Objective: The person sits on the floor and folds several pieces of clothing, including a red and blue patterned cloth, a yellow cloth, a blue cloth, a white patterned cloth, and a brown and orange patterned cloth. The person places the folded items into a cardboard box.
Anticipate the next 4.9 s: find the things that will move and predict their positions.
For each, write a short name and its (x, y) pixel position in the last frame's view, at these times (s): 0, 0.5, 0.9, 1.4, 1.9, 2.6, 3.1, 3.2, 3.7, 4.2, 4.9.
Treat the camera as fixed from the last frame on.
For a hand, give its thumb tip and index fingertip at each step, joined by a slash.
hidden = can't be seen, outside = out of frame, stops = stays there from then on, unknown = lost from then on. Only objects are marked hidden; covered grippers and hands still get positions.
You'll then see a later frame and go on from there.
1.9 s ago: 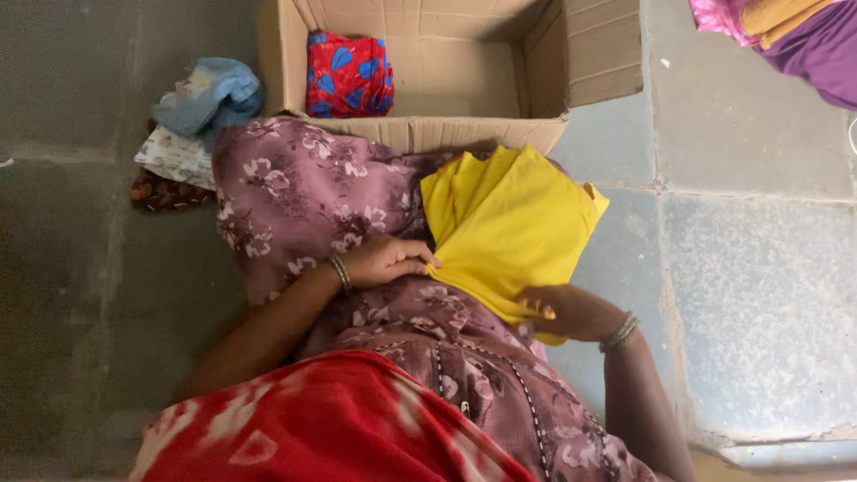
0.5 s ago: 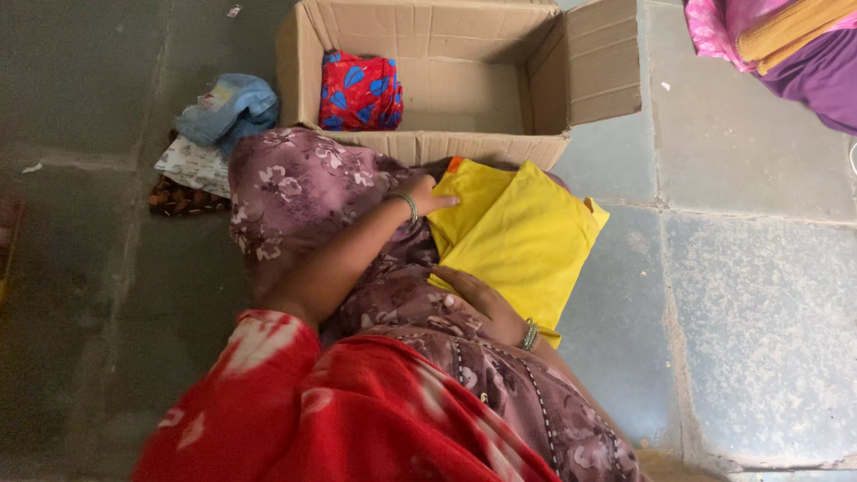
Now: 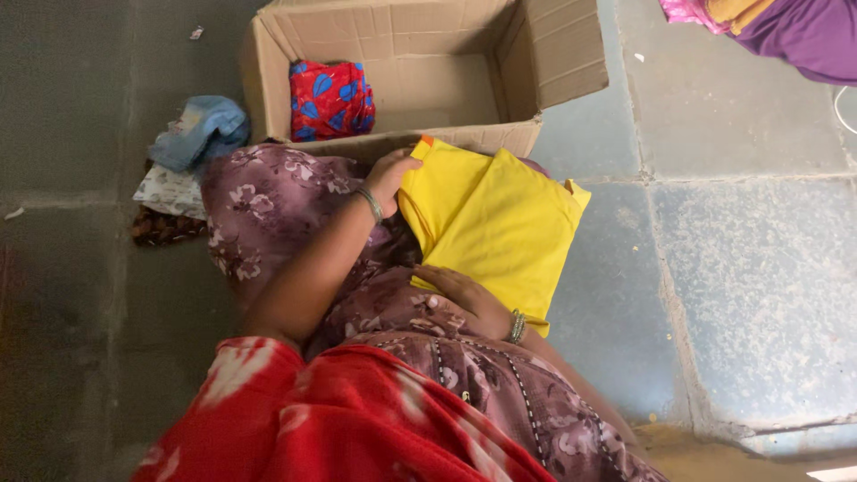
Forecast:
yellow shirt: (495, 230) (509, 240) (511, 240) (493, 236) (502, 236) (515, 247) (500, 245) (501, 246) (496, 268) (506, 229) (511, 162)
left hand: (420, 161)/(428, 153) (472, 189)/(480, 177) (493, 251)/(488, 234) (404, 193)/(393, 171) (459, 192)/(455, 193) (503, 239)/(518, 198) (410, 262)/(455, 232) (424, 266)/(468, 246) (415, 290)/(452, 280) (432, 185)/(441, 194) (307, 179)/(278, 144)
right hand: (433, 302)/(419, 270) (432, 302)/(421, 270) (431, 297)/(418, 269) (427, 299)/(415, 269) (430, 302)/(416, 273) (433, 307)/(412, 281) (526, 358)/(527, 321) (522, 349)/(523, 316) (567, 335)/(560, 332) (494, 287)/(532, 224) (547, 123)/(520, 129)

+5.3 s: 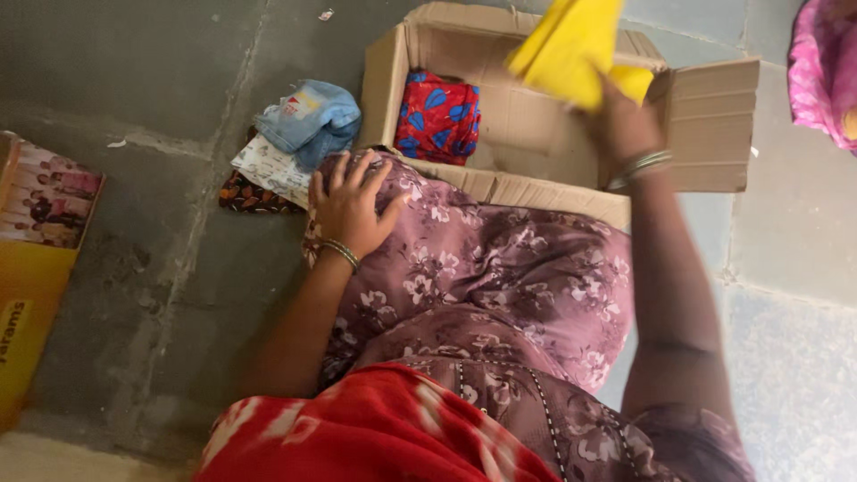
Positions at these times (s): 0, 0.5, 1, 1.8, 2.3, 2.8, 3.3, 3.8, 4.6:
yellow shirt: (573, 51) (513, 132) stops
blue denim shorts: (311, 119) (311, 119) (315, 119) (582, 266) (555, 292) (539, 291) (588, 281) (585, 312) (620, 309)
left hand: (405, 198)/(388, 162) (400, 199)/(381, 164) (338, 153)/(321, 140) (500, 183)/(507, 159) (507, 321)/(524, 274) (502, 317)/(523, 281) (506, 275)/(522, 249) (514, 297)/(536, 271) (587, 298)/(617, 272)
right hand: (573, 113)/(595, 69) (587, 220)/(596, 219) (609, 237)/(619, 264) (627, 241)/(620, 247) (644, 232)/(643, 261) (544, 310)/(525, 267) (650, 255)/(665, 233) (692, 328)/(682, 309) (628, 357)/(667, 269)

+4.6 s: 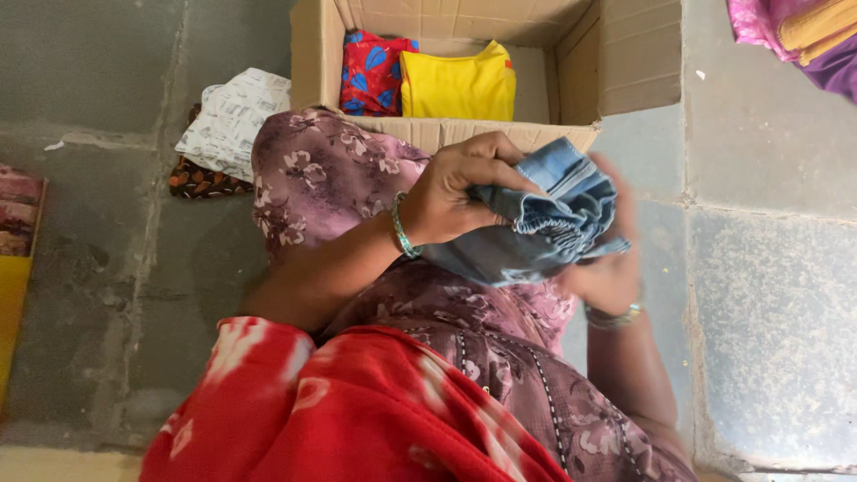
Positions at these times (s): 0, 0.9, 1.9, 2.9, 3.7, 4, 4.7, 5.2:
blue denim shorts: (542, 221) (547, 251) (546, 215) (513, 93) stops
white patterned garment: (233, 123) (233, 123) (233, 123) (233, 123) (237, 127) (249, 130) (227, 117) (380, 24)
left hand: (519, 222)/(539, 190) (477, 251)/(511, 267) (498, 245)/(508, 197) (421, 171)/(423, 146) (230, 106)/(204, 99) (232, 143)/(217, 171) (204, 100)/(196, 99) (408, 109)/(400, 70)
right hand: (556, 265)/(584, 179) (557, 335)/(534, 303) (510, 254)/(535, 211) (524, 123)/(531, 129) (562, 173)/(569, 174) (567, 174)/(574, 178) (562, 177)/(569, 182) (608, 187)/(600, 191)

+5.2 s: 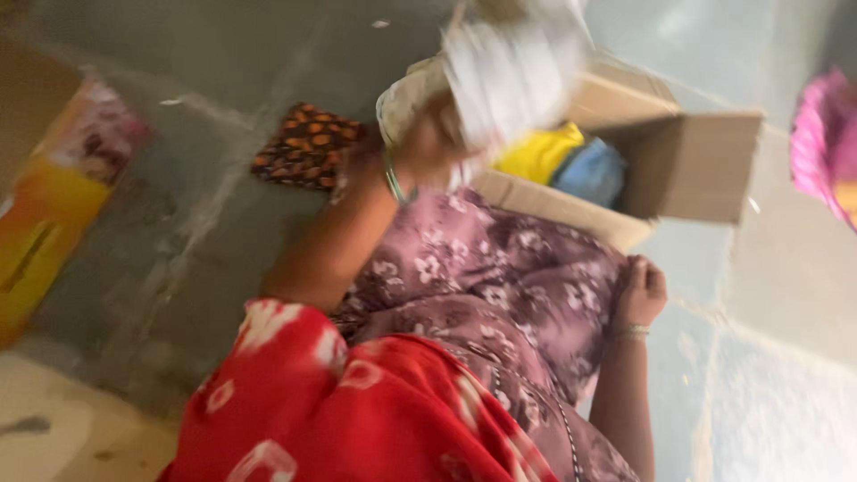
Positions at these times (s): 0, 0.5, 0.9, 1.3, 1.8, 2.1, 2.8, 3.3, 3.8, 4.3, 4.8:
white patterned garment: (502, 74) (535, 271) (541, 258) (695, 186) (695, 213) (640, 247) (560, 263) (581, 267) (538, 249) (536, 249) (524, 237)
left hand: (491, 147)/(494, 111) (511, 332)/(537, 320) (525, 283)/(542, 287) (437, 142)/(461, 138) (471, 194)/(492, 219) (461, 182)/(516, 219) (494, 253)/(511, 247) (498, 223)/(520, 241) (487, 208)/(523, 232) (490, 202)/(529, 225) (481, 198)/(530, 221)
right hand: (644, 258)/(634, 260) (651, 334)/(664, 308) (595, 328)/(603, 309) (808, 140)/(818, 145) (831, 152)/(798, 150) (784, 275)/(781, 258) (596, 307)/(575, 292) (688, 280)/(667, 248) (488, 254)/(510, 215) (488, 302)/(511, 278) (501, 276)/(500, 269)

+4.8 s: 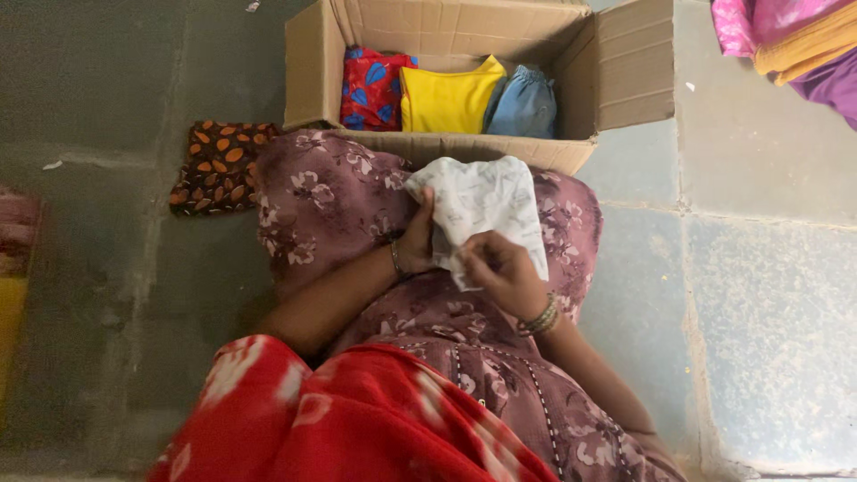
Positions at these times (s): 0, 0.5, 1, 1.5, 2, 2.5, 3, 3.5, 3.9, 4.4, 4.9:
white patterned garment: (482, 214) (439, 210) (443, 48) (432, 97) stops
brown and orange patterned garment: (220, 167) (220, 167) (220, 167) (220, 167) (206, 175) (227, 177) (218, 107) (536, 236) (532, 247) (524, 245) (484, 232)
left hand: (426, 187)/(483, 197) (397, 200)/(430, 183) (394, 49)/(424, 36) (379, 53)/(373, 68) (245, 167)/(212, 152) (229, 191)/(220, 191) (201, 66)/(223, 61) (473, 191)/(478, 196) (467, 212)/(471, 215) (496, 245)/(488, 226) (451, 213)/(457, 215)
right hand: (462, 263)/(460, 255) (543, 215)/(541, 217) (535, 220)/(540, 225) (532, 207)/(544, 218) (543, 202)/(555, 218) (541, 204)/(552, 215) (536, 205)/(544, 214) (576, 194)/(578, 200) (655, 237)/(607, 226) (532, 281)/(536, 260) (534, 254)/(528, 234)

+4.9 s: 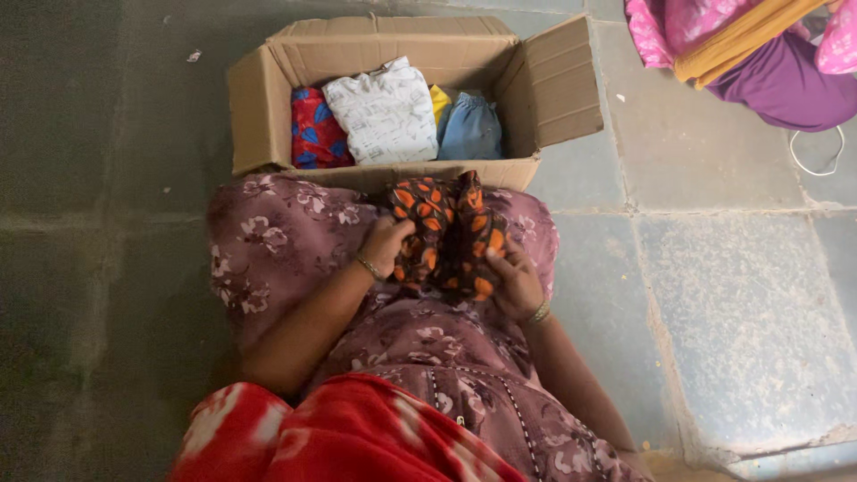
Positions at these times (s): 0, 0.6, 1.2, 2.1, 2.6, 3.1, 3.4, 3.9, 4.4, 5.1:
brown and orange patterned garment: (446, 236) (497, 247) (490, 256) (415, 219) (401, 252) (412, 253) (410, 245) (404, 221) (398, 250) (391, 250)
left hand: (415, 222)/(421, 224) (411, 216)/(409, 206) (500, 245)/(462, 225) (145, 151)/(165, 119) (151, 209)/(135, 197) (296, 187)/(288, 168) (284, 196)/(275, 178) (240, 159)/(240, 144) (211, 262)/(227, 249) (386, 275)/(377, 220)
right hand: (493, 250)/(486, 233) (610, 250)/(599, 241) (572, 269)/(563, 261) (645, 247)/(640, 214) (573, 256)/(572, 246) (543, 208)/(539, 199) (554, 232)/(564, 227) (571, 201)/(572, 191) (585, 284)/(582, 272) (565, 254)/(560, 257)

